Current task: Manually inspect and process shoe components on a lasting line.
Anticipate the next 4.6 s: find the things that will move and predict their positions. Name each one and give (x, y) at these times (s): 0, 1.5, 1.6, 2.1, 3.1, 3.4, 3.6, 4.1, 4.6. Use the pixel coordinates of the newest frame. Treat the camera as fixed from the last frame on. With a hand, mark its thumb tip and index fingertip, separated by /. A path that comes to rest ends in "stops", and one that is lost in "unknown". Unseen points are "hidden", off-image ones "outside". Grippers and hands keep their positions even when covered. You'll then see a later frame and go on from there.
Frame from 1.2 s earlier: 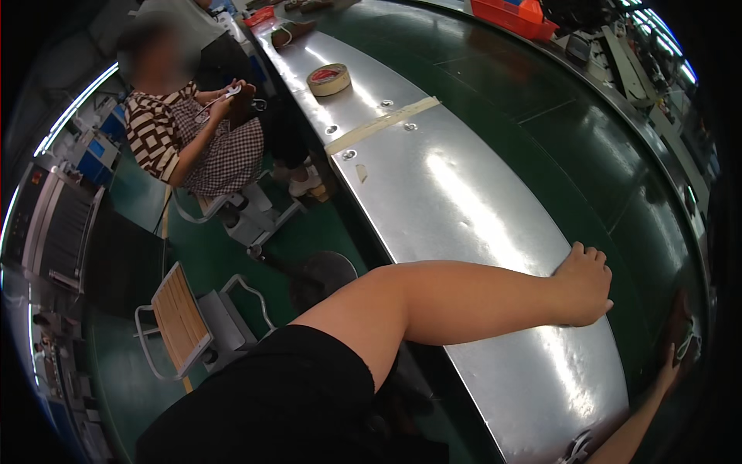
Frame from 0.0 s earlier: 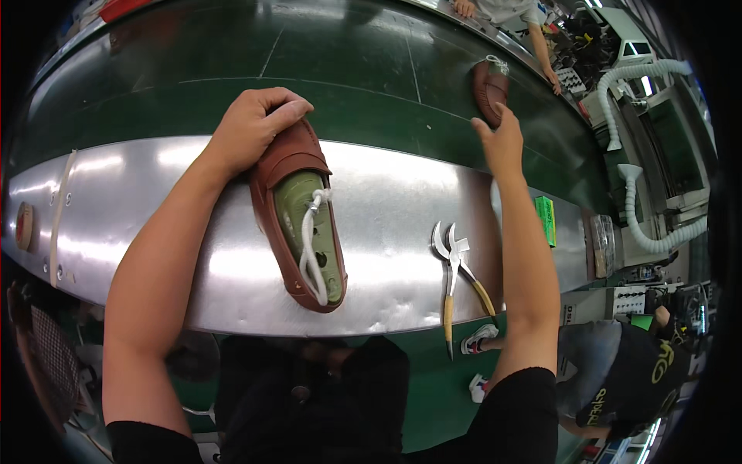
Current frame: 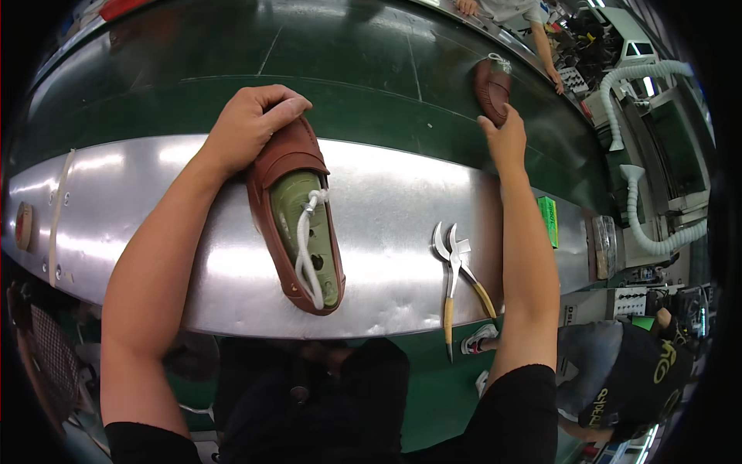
brown leather loafer on green last: (492, 89) (501, 176) (508, 213) (300, 430) (310, 454) outside outside (307, 453) (310, 455)
lasting pliers with yellow handles: (457, 269) (457, 269) (457, 269) (457, 269) (457, 269) (457, 269) (455, 258) (463, 394) outside
left hand: (306, 105)/(311, 110) (295, 95)/(290, 68) (291, 98)/(282, 58) (302, 440)/(284, 388) (320, 450)/(327, 420) (320, 462)/(326, 439) outside/(328, 442) (320, 449)/(317, 415) (319, 445)/(322, 415)
right hand: (484, 117)/(507, 101) (530, 279)/(511, 251) (518, 325)/(503, 291) (322, 448)/(339, 408) (330, 452)/(328, 439) (440, 377)/(474, 346) (449, 277)/(486, 251) (438, 409)/(448, 371) outside/(332, 463)

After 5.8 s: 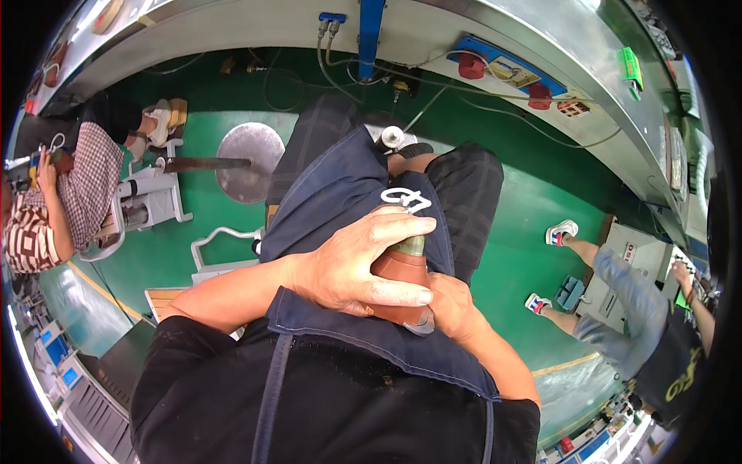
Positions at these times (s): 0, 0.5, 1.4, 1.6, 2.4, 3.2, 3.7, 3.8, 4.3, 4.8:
brown leather loafer on green last: (401, 273) (403, 250) (438, 190) (443, 183) (446, 206) (390, 187) (395, 182) (395, 183) (395, 182) (401, 180)
lasting pliers with yellow handles: (424, 321) (426, 304) (431, 253) (432, 242) (454, 269) (432, 153) (431, 172) (434, 179) (443, 191) (435, 171)
left hand: (396, 310)/(425, 299) (399, 288)/(431, 264) (435, 217)/(424, 145) (427, 220)/(413, 156) (415, 150)/(422, 142) (404, 194)/(380, 137) (400, 182)/(378, 136) (388, 183)/(374, 147) (384, 183)/(377, 150) (401, 181)/(381, 139)
right hand: (415, 303)/(418, 287) (414, 295)/(416, 282) (435, 192)/(444, 167) (439, 190)/(447, 167) (472, 176)/(458, 158) (393, 159)/(416, 153) (405, 160)/(411, 160) (408, 173)/(413, 170) (429, 188)/(431, 181) (440, 185)/(437, 171)

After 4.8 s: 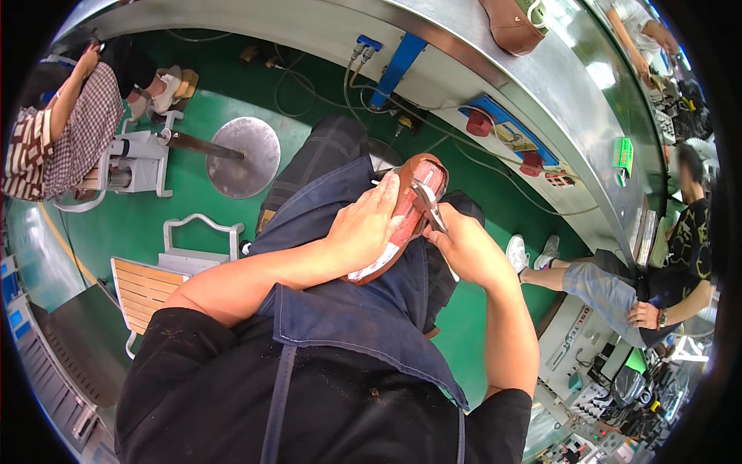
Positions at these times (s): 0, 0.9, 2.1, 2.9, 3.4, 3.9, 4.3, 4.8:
lasting pliers with yellow handles: (434, 218) (428, 215) (433, 193) (412, 261) (409, 270) (430, 230) (396, 256) (404, 248)
left hand: (399, 219)/(391, 176) (405, 179)/(409, 162) (414, 186)/(413, 152) (410, 211)/(400, 168) (412, 214)/(403, 167) (399, 262)/(382, 199) (392, 269)/(393, 227) (394, 266)/(401, 228)
right hand: (435, 231)/(434, 217) (425, 231)/(438, 234) (431, 214)/(443, 165) (408, 265)/(403, 271) (408, 272)/(406, 279) (425, 266)/(425, 216) (411, 287)/(393, 244) (409, 275)/(412, 236)

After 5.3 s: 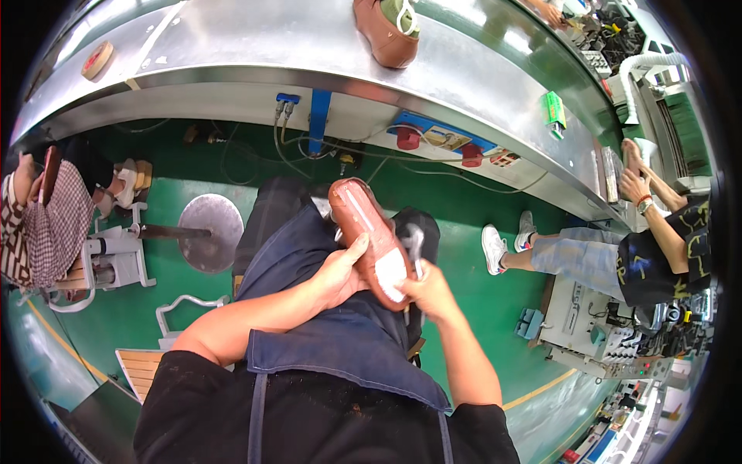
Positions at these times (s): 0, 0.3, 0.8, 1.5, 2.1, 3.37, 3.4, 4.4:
brown leather loafer on green last: (371, 241) (385, 224) (383, 225) (370, 221) (382, 224) (383, 225) (383, 225) (381, 214)
lasting pliers with yellow handles: (416, 258) (444, 225) (455, 220) (388, 226) (383, 232) (395, 219) (400, 218) (385, 191)
left hand: (366, 235)/(386, 243) (350, 224)/(346, 209) (359, 219)/(358, 190) (358, 217)/(357, 191) (352, 231)/(364, 195) (353, 233)/(375, 202) (352, 232)/(373, 201) (340, 227)/(360, 193)
right hand: (395, 282)/(401, 267) (424, 245)/(433, 231) (439, 231)/(443, 227) (384, 232)/(374, 229) (380, 239)/(380, 242) (410, 230)/(406, 184) (408, 233)/(403, 187) (380, 221)/(391, 170)

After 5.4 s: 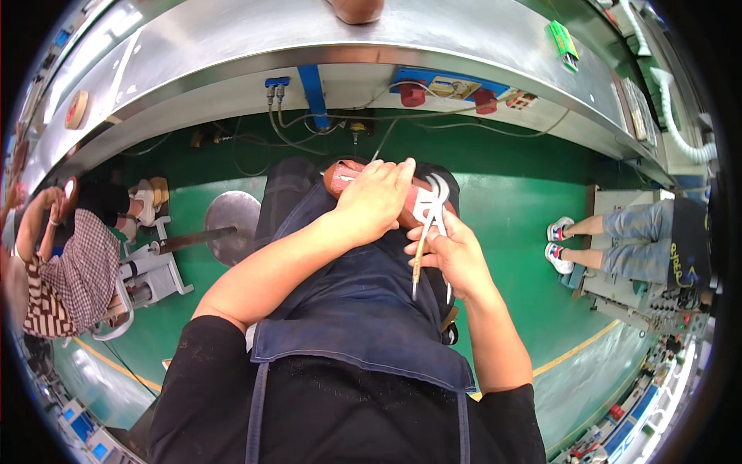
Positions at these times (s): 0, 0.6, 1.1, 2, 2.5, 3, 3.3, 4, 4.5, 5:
brown leather loafer on green last: (388, 195) (397, 197) (397, 197) (395, 197) (393, 197) (392, 193) (393, 191) (393, 195) (392, 207) (366, 227)
lasting pliers with yellow handles: (432, 220) (420, 226) (420, 226) (423, 225) (426, 230) (471, 178) (443, 186) (415, 186) (458, 175) (419, 230)
left hand: (394, 220)/(410, 159) (393, 221)/(420, 159) (395, 218)/(417, 158) (396, 216)/(420, 163) (395, 220)/(422, 182) (392, 218)/(419, 182) (392, 218)/(419, 167) (388, 213)/(391, 147) (387, 225)/(395, 156) (377, 255)/(359, 212)
right hand: (430, 230)/(421, 213) (415, 230)/(412, 228) (418, 229)/(408, 217) (421, 226)/(411, 215) (424, 234)/(416, 223) (457, 204)/(477, 154) (443, 207)/(457, 155) (427, 207)/(421, 156) (451, 194)/(456, 177) (407, 235)/(404, 227)

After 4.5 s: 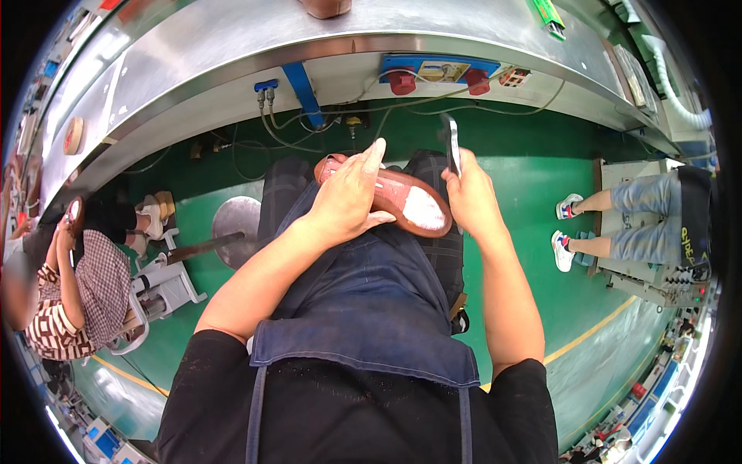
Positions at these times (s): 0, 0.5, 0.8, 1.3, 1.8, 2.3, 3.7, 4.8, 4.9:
brown leather loafer on green last: (386, 195) (363, 218) (352, 223) (358, 222) (359, 220) (360, 220) (330, 255) (333, 188) (332, 188)
lasting pliers with yellow handles: (452, 157) (418, 216) (407, 206) (370, 196) (403, 165) (426, 204) (382, 211) (403, 177) (431, 170)
left hand: (384, 214)/(382, 143) (376, 246)/(355, 204) (362, 249)/(360, 218) (373, 253)/(360, 210) (370, 255)/(361, 215) (366, 226)/(366, 207) (329, 228)/(313, 181) (334, 222)/(332, 161) (333, 223)/(325, 161)
right hand: (446, 176)/(450, 158) (407, 222)/(403, 215) (408, 238)/(411, 198) (396, 220)/(371, 179) (394, 191)/(392, 149) (418, 208)/(417, 192) (393, 187)/(361, 202) (398, 209)/(409, 147) (410, 194)/(430, 144)

